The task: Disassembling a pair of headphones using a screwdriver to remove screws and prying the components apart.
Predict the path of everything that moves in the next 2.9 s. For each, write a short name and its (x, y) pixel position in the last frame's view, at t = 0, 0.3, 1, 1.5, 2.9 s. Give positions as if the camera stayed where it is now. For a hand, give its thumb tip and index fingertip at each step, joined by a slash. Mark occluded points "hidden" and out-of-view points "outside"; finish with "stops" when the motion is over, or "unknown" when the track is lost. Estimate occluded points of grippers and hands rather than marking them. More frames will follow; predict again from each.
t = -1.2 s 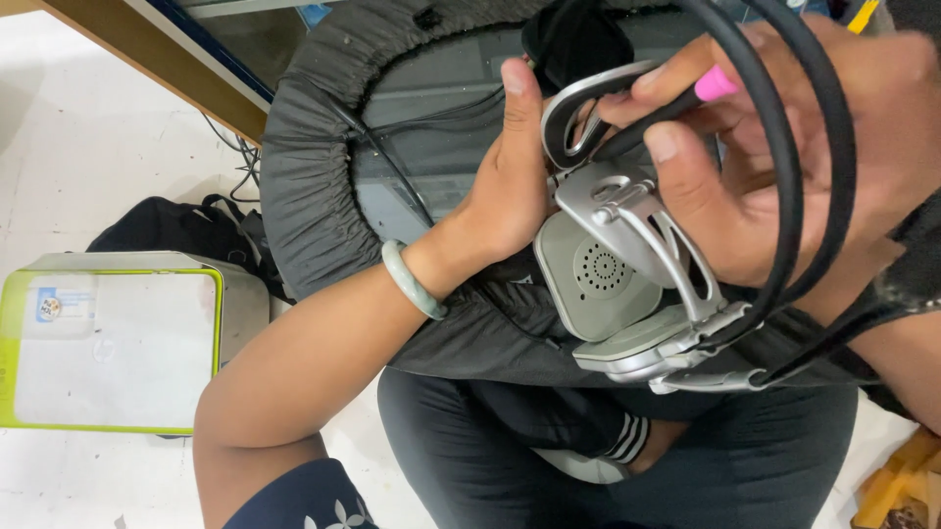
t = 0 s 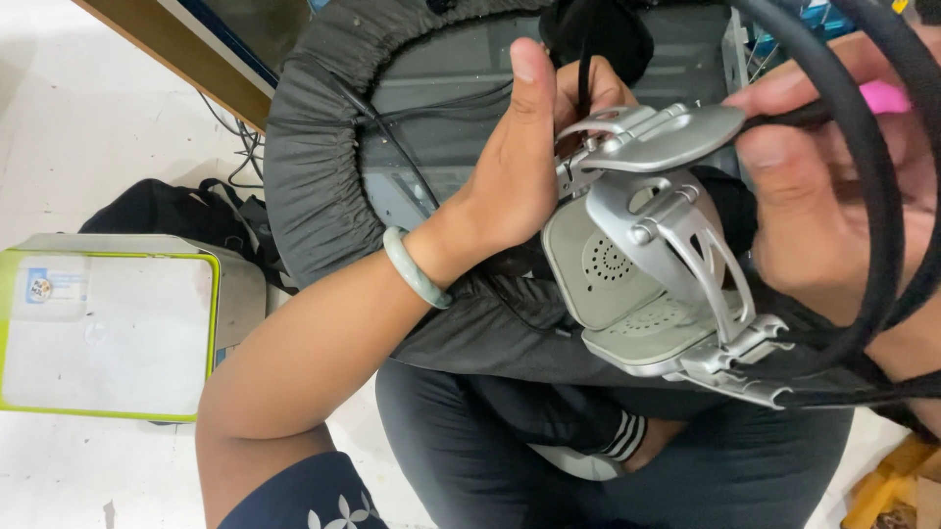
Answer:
black screwdriver with pink cap: (806, 115) (783, 125) (782, 120) (776, 113) (768, 142)
right hand: (754, 118)/(791, 74) (750, 134)/(841, 73) (731, 126)/(756, 107) (726, 122)/(810, 64) (722, 152)/(797, 69)

